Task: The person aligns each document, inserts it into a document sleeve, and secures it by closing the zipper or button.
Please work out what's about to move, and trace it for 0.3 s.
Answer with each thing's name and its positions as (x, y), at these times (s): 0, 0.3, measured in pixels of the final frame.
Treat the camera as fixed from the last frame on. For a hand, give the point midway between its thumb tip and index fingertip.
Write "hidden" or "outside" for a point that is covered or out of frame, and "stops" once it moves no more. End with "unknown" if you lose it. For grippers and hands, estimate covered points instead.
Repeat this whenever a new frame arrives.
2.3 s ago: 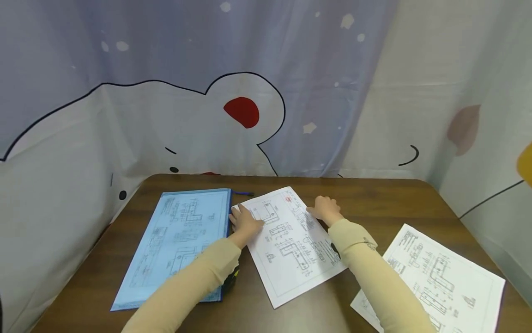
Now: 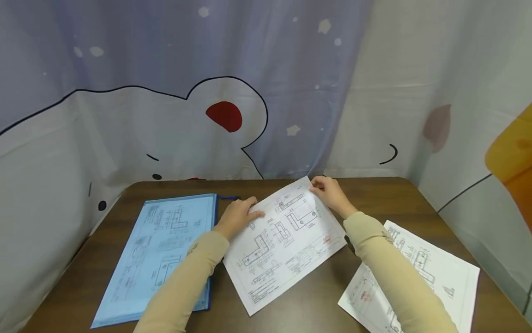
white technical drawing sheet with bold red stamp: (283, 241) (297, 220)
left hand: (257, 210) (241, 203)
right hand: (308, 187) (329, 178)

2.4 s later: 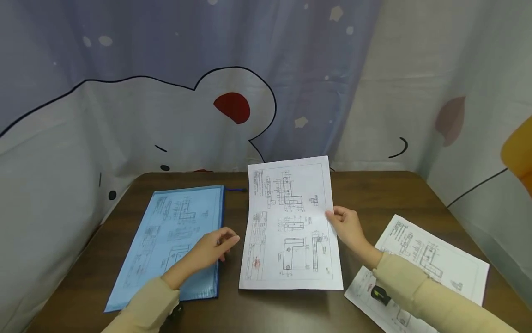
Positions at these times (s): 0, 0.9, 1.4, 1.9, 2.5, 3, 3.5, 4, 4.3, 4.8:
blue zippered document sleeve: (173, 244) (169, 244) (190, 238) (201, 238) (205, 239) (213, 241) (212, 238) stops
white technical drawing sheet with bold red stamp: (292, 225) (306, 237) (292, 235) (289, 242) (287, 234) (284, 230) (285, 233) (282, 229) (283, 224) (277, 224)
left hand: (235, 237) (211, 235) (221, 227) (232, 228) (239, 228) (247, 230) (244, 226) stops
right hand: (320, 212) (332, 217) (319, 219) (314, 224) (315, 219) (308, 217) (306, 222) (309, 232) (310, 228) (306, 228)

